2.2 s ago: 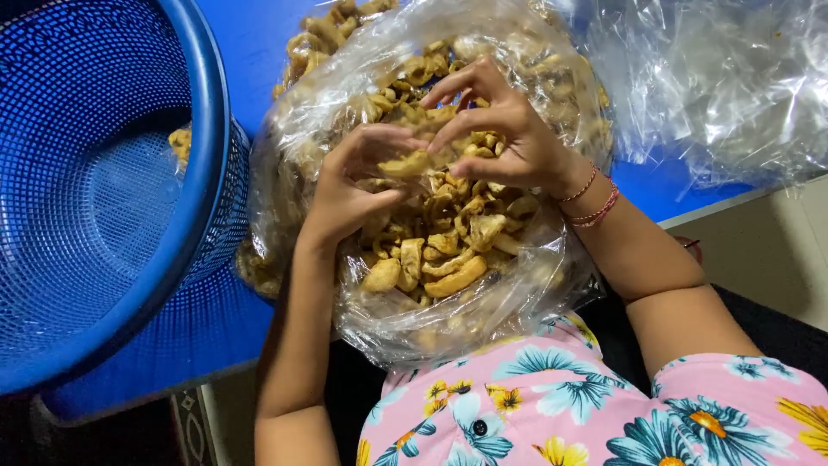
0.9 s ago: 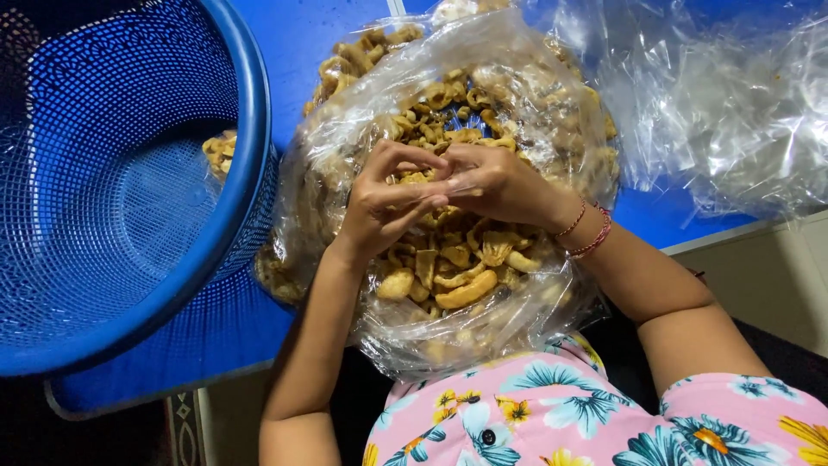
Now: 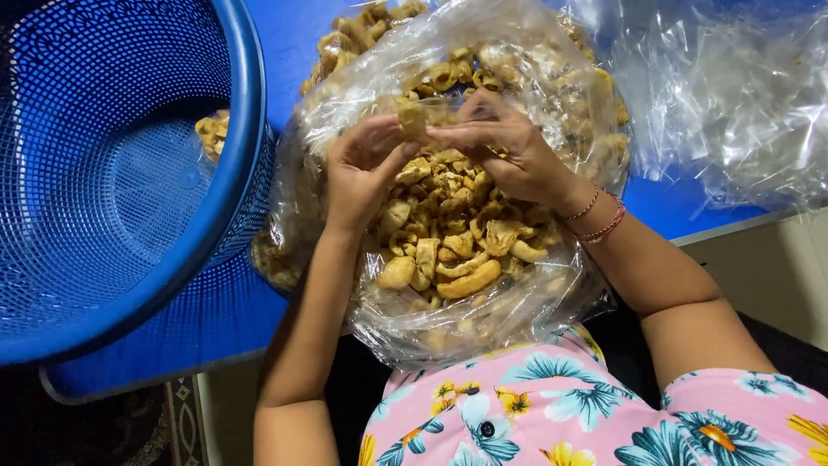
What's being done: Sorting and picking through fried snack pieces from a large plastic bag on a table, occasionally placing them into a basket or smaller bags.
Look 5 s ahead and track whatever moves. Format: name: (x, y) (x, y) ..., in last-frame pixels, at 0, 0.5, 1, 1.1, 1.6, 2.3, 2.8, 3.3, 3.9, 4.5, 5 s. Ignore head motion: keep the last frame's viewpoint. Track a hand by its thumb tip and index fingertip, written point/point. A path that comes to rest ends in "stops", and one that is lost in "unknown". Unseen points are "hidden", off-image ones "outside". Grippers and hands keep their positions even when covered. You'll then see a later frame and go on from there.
small clear plastic bag: (440, 127) (442, 138) (446, 124) (446, 121) (441, 144) (356, 103) (357, 106) (376, 107) (402, 117) (405, 129) (405, 130)
small yellow fried snack piece: (411, 120) (410, 141) (412, 127) (413, 125) (403, 151) (323, 115) (323, 115) (336, 124) (361, 131) (363, 143) (351, 146)
pale wide fried snack piece: hidden hidden hidden hidden hidden (413, 174) (431, 158) (519, 81) (518, 96) (503, 111) (509, 120)
left hand: (416, 148)/(407, 123) (437, 166)/(423, 138) (430, 142)/(407, 115) (428, 143)/(406, 117) (434, 163)/(420, 132) (348, 113)/(336, 101) (345, 115)/(332, 96) (371, 125)/(336, 96) (395, 137)/(361, 98) (405, 145)/(372, 104) (398, 146)/(359, 112)
right hand: (473, 149)/(438, 133) (463, 150)/(421, 147) (462, 150)/(432, 134) (456, 149)/(426, 129) (453, 162)/(415, 149) (450, 193)/(416, 168) (444, 175)/(445, 163) (527, 97)/(549, 88) (524, 108)/(547, 90) (508, 125)/(523, 100) (515, 130)/(542, 112)

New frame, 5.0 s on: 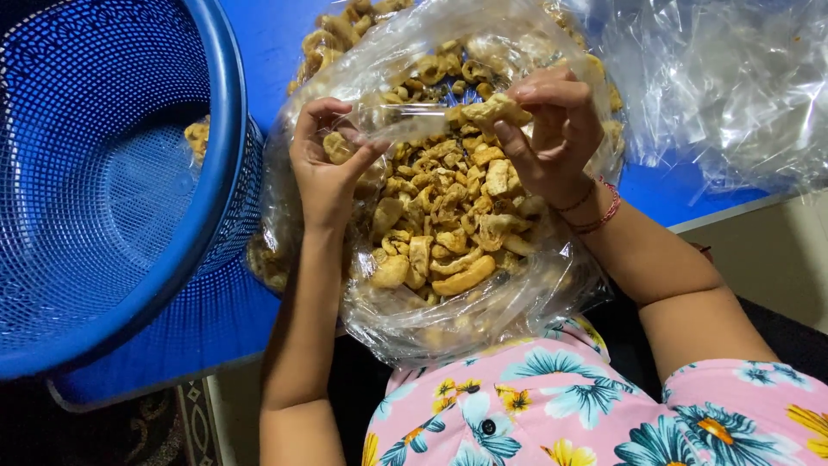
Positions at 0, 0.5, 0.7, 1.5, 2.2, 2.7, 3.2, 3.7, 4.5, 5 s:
small clear plastic bag: (391, 127) (370, 111) (383, 120) (416, 142) (410, 119) (414, 129) (414, 129) (425, 137) (423, 136) (438, 150)
small yellow fried snack piece: (336, 146) (330, 133) hidden hidden hidden (370, 160) (367, 163) hidden hidden hidden
pale wide fried snack piece: (494, 113) (483, 117) (447, 149) (481, 125) (518, 98) (497, 118) (496, 117) (503, 106) (437, 137) hidden
left hand: (384, 143)/(343, 111) (357, 124)/(326, 90) (388, 138)/(356, 106) (415, 173)/(388, 114) (390, 150)/(368, 130) (404, 157)/(384, 138) (398, 159)/(374, 138) (408, 173)/(386, 145) (401, 155)/(386, 135) (424, 173)/(419, 165)
right hand: (502, 122)/(527, 102) (492, 113)/(474, 67) (454, 151)/(437, 98) (464, 116)/(454, 118) (526, 102)/(563, 100) (505, 131)/(545, 132) (511, 122)/(544, 120) (512, 109)/(549, 107) (472, 148)/(470, 132) (444, 174)/(441, 161)

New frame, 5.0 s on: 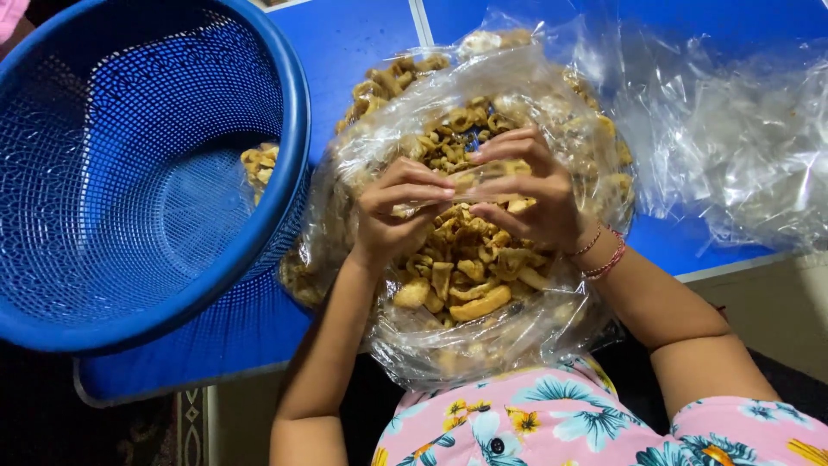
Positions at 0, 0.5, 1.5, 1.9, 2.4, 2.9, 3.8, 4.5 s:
small clear plastic bag: (468, 185) (472, 201) (453, 162) (445, 169) (381, 137) (393, 136) (388, 139) (387, 141)
small yellow fried snack piece: hidden hidden (412, 167) (414, 182) (349, 161) (360, 160) stops
pale wide fried snack piece: hidden hidden (446, 164) (443, 170) (372, 141) (384, 142) stops
left hand: (454, 204)/(451, 197) (460, 220)/(459, 213) (436, 184)/(434, 159) (456, 203)/(446, 155) (382, 153)/(370, 131) (395, 157)/(386, 132) stops
right hand: (471, 207)/(470, 195) (463, 211)/(459, 202) (475, 179)/(469, 169) (476, 173)/(464, 161) (455, 228)/(453, 204) (466, 257)/(456, 217) (465, 219)/(458, 207) (476, 207)/(465, 185)

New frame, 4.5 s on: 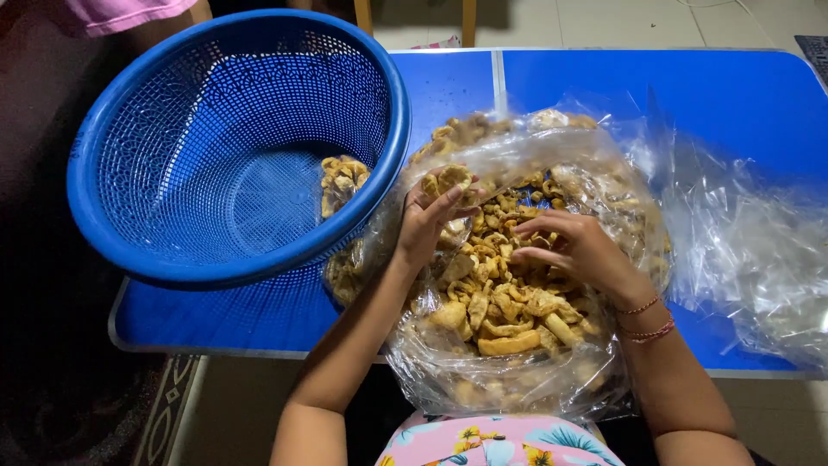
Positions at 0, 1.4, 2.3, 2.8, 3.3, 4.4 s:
small clear plastic bag: (459, 177) (511, 205) (516, 210) (470, 183) (471, 186) (512, 224)
small yellow fried snack piece: (430, 185) (465, 206) (465, 211) (428, 189) (429, 189) (468, 220)
pale wide fried snack piece: (453, 177) (490, 210) (489, 210) (448, 182) (452, 182) (493, 223)
golden fried snack chunk: hidden (598, 199) (514, 215) (474, 188) (475, 189) hidden
left hand: (459, 190)/(459, 169) (495, 229)/(498, 205) (502, 228)/(501, 206) (461, 200)/(463, 175) (460, 201)/(460, 174) (506, 237)/(508, 217)
right hand: (523, 254)/(516, 233) (601, 217)/(622, 211) (581, 243)/(528, 221) (531, 219)/(530, 209) (524, 238)/(518, 222) (537, 233)/(541, 228)

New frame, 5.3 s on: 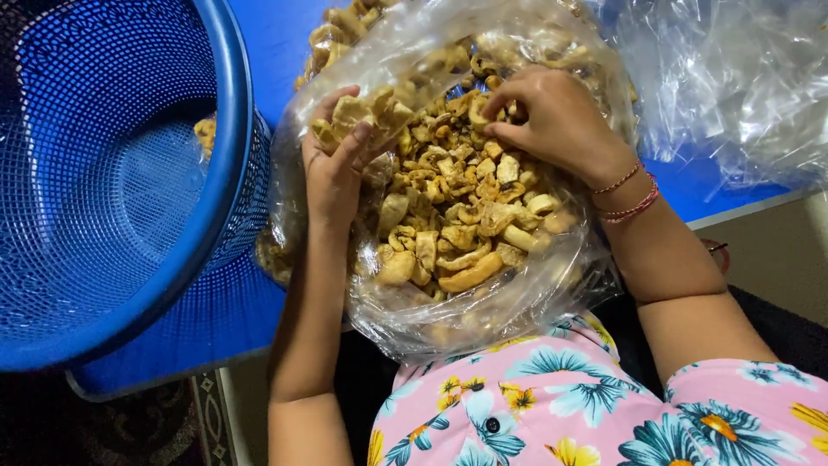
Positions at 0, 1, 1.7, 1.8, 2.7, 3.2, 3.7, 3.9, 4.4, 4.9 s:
small clear plastic bag: (375, 114) (432, 137) (369, 103) (367, 95) (394, 97) (414, 116) (421, 126) (435, 135) (401, 117) (356, 103)
small yellow fried snack piece: (323, 133) (376, 154) hidden hidden hidden (359, 141) (368, 149) (379, 154) hidden hidden
pale wide fried snack piece: (351, 114) (404, 149) hidden hidden hidden hidden hidden hidden hidden hidden
ring-shaped fried snack piece: (481, 111) (436, 125) (335, 97) (330, 91) (361, 100) (388, 119) (399, 134) (407, 139) (362, 122) (318, 113)
long orange fried snack strip: hidden hidden hidden hidden (524, 42) (491, 75) (454, 106) (435, 119) (400, 105) (347, 86)
left hand: (367, 133)/(356, 97) (424, 164)/(419, 132) (357, 124)/(350, 89) (348, 121)/(342, 83) (387, 133)/(368, 91) (413, 151)/(398, 109) (418, 160)/(412, 118) (428, 166)/(426, 124) (394, 143)/(382, 104) (356, 128)/(337, 88)
right hand: (483, 133)/(487, 119) (467, 134)/(472, 122) (479, 88)/(467, 72) (470, 124)/(450, 81) (559, 50)/(570, 42) (524, 63)/(514, 56) (486, 102)/(493, 92) (475, 117)/(475, 100) (497, 85)/(480, 85) (470, 128)/(458, 101)

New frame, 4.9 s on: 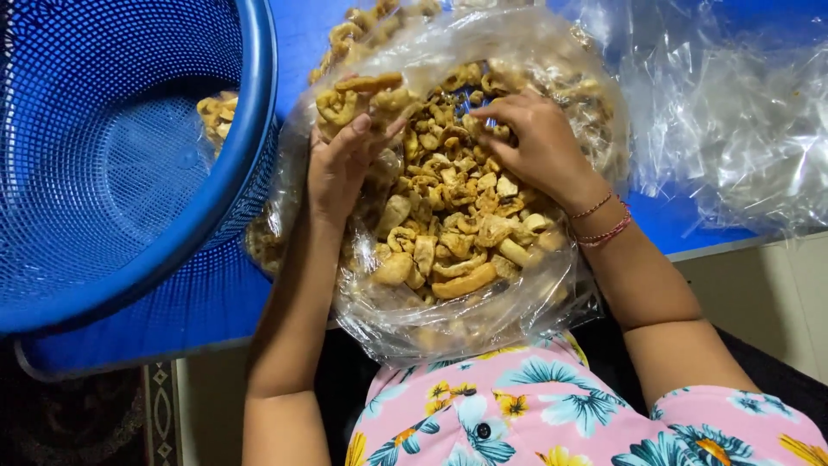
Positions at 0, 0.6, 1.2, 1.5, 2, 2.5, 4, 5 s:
small clear plastic bag: (375, 101) (437, 135) (425, 122) (462, 140) (453, 151) (447, 154) (198, 114) (215, 119)
ring-shaped fried snack piece: (336, 105) (404, 140) (386, 124) (430, 156) hidden hidden hidden hidden
long orange fried snack strip: (369, 83) (439, 132) (413, 113) (444, 130) hidden hidden hidden hidden
pale round fried snack chunk: (475, 124) (481, 119) (450, 108) (486, 109) (457, 155) (445, 154) (174, 77) (205, 89)
left hand: (373, 125)/(357, 84) (427, 171)/(422, 119) (407, 155)/(407, 102) (414, 181)/(438, 127) (446, 183)/(443, 132) (442, 174)/(441, 139) (443, 180)/(454, 155) (458, 173)/(464, 147)
right hand: (478, 141)/(469, 114) (484, 150)/(503, 130) (510, 169)/(504, 124) (517, 119)/(525, 114) (482, 150)/(519, 88) (468, 161)/(478, 156) (163, 50)/(161, 50) (714, 407)/(609, 380)

